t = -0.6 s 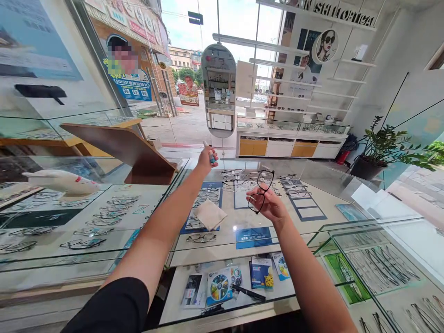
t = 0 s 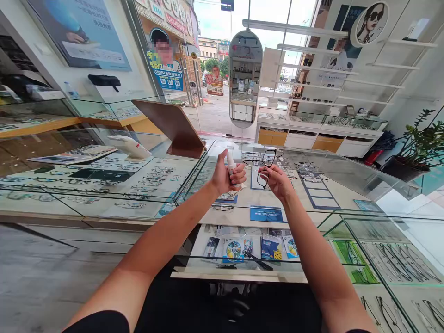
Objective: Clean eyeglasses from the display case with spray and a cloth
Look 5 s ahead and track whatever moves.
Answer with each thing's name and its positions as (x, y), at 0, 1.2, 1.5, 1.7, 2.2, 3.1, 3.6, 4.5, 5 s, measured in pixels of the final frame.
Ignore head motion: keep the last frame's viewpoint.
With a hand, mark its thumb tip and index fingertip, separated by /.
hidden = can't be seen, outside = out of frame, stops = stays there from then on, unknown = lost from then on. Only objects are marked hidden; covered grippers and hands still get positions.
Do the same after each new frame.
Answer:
black-framed eyeglasses: (266, 168) (254, 178) (258, 174) (260, 174) (262, 173) (264, 172) (263, 172) (253, 180) (249, 183)
small white spray bottle: (231, 166) (234, 179) (241, 187) (236, 180) (181, 164) (169, 168) stops
left hand: (228, 144)/(231, 171) (244, 169)/(236, 190) (254, 181)/(239, 194) (242, 169)/(238, 183) (185, 170)/(180, 162) (233, 176)/(232, 176) (241, 185)/(241, 188) (238, 173)/(243, 173) (245, 175)/(242, 166)
right hand: (267, 169)/(269, 171) (255, 178)/(256, 182) (260, 174)/(260, 179) (261, 173)/(260, 177) (264, 172)/(263, 176) (266, 171)/(265, 175) (266, 171)/(266, 176) (255, 180)/(258, 184) (251, 182)/(251, 187)

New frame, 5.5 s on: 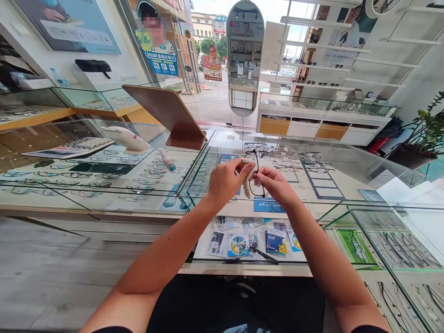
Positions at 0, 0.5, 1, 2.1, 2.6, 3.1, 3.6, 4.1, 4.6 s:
black-framed eyeglasses: (254, 173) (252, 174) (252, 176) (253, 174) (255, 173) (253, 174) (252, 174) (251, 177) (265, 163)
beige cleaning cloth: (247, 179) (251, 163) (249, 165) (246, 169) (249, 167) (246, 166) (245, 166) (241, 168) (253, 173)
left hand: (254, 163)/(243, 174) (253, 161)/(253, 160) (255, 169)/(254, 166) (257, 171)/(251, 159) (254, 162)/(254, 156) (260, 174)/(257, 169) (261, 171)/(255, 166) (249, 155)/(247, 167) (254, 162)/(256, 165)
right hand: (257, 173)/(255, 178) (254, 175)/(252, 178) (254, 176)/(250, 178) (257, 174)/(256, 180) (256, 174)/(255, 179) (256, 175)/(252, 180) (254, 175)/(251, 181) (251, 176)/(252, 183) (266, 164)/(267, 166)

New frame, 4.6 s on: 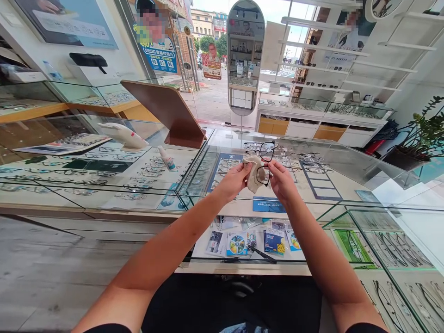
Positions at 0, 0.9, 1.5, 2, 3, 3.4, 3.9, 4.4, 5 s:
beige cleaning cloth: (254, 172) (258, 179) (255, 183) (256, 183) (262, 177) (260, 178) (254, 177) (256, 179) (254, 176)
left hand: (255, 161)/(256, 165) (265, 171)/(264, 167) (267, 179)/(260, 178) (267, 194)/(263, 179) (275, 189)/(268, 177) (275, 186)/(266, 176) (268, 170)/(264, 169) (271, 187)/(266, 175) (265, 167)/(261, 172)
right hand: (267, 163)/(267, 165) (269, 162)/(268, 166) (261, 167)/(261, 172) (263, 168)/(264, 172) (268, 161)/(269, 166) (265, 163)/(267, 168) (262, 165)/(265, 171) (265, 164)/(269, 169) (263, 165)/(266, 172)

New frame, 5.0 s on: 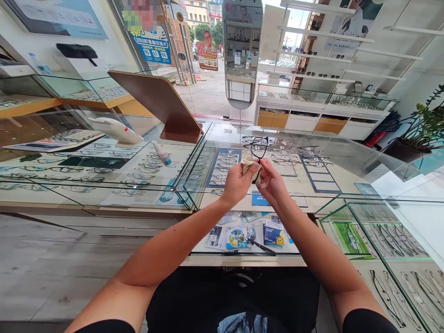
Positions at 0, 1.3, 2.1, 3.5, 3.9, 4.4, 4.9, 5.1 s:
black-framed eyeglasses: (258, 159) (269, 142) (264, 105) (261, 98) (263, 96) (264, 99) stops
beige cleaning cloth: (251, 170) hidden (206, 166) stops
left hand: (262, 161)/(258, 167) (253, 148)/(244, 117) (255, 128)/(237, 77) (251, 130)/(211, 76) (243, 124)/(215, 76) (242, 122)/(220, 80) (244, 123)/(223, 81) (244, 125)/(223, 81)
right hand: (260, 159)/(264, 166) (268, 139)/(272, 144) (343, 92)/(319, 84) (285, 127)/(305, 92) (284, 124)/(302, 93) (284, 122)/(296, 99) (283, 123)/(292, 99) (284, 124)/(292, 101)

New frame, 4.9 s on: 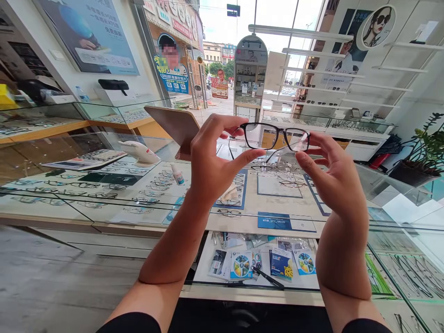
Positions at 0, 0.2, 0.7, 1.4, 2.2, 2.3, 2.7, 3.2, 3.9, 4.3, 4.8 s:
black-framed eyeglasses: (280, 136) (280, 136) (281, 132) (281, 133) (280, 134) (281, 133) (276, 127) (271, 129) (272, 134) stops
left hand: (263, 156)/(247, 124) (263, 157)/(247, 124) (263, 152)/(247, 118) (262, 155)/(246, 121) (265, 152)/(250, 121) (266, 152)/(251, 121) (263, 151)/(241, 110) (253, 155)/(231, 111) (257, 159)/(230, 112) (260, 161)/(235, 112) (258, 148)/(243, 111)
right hand: (294, 154)/(300, 133) (295, 155)/(300, 134) (298, 152)/(311, 127) (299, 151)/(310, 129) (297, 152)/(305, 132) (297, 152)/(306, 132) (292, 150)/(313, 122) (302, 144)/(306, 120) (315, 139)/(310, 127) (315, 138)/(304, 128) (310, 138)/(304, 129)

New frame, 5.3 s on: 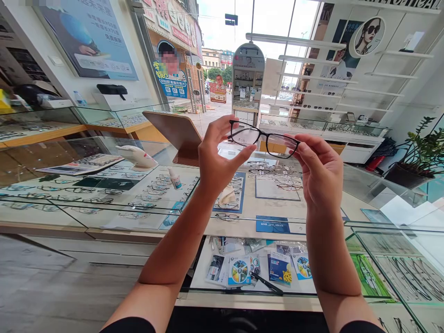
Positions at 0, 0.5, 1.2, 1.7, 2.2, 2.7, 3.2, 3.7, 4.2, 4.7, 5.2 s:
black-framed eyeglasses: (264, 139) (257, 138) (259, 159) (265, 147) (262, 149) (266, 174) (266, 179) (265, 178) (267, 171) stops
thin light-framed eyeglasses: hidden hidden hidden hidden hidden hidden hidden hidden hidden (266, 163) (267, 153)
left hand: (257, 152)/(236, 118) (252, 150)/(230, 111) (261, 165)/(257, 124) (258, 152)/(258, 155) (266, 150)/(259, 156) (262, 173)/(261, 176) (259, 179)/(257, 181) (256, 181)/(255, 183) (258, 175)/(258, 175) (260, 161)/(259, 163) (269, 158)/(262, 158)
right hand: (297, 144)/(294, 138) (288, 147)/(282, 143) (263, 163)/(262, 163) (270, 153)/(267, 152) (271, 155)/(271, 164) (318, 134)/(332, 164) (337, 126)/(332, 163) (378, 120)/(340, 164) (380, 124)/(349, 168) (364, 129)/(344, 170) (316, 136)/(313, 175)

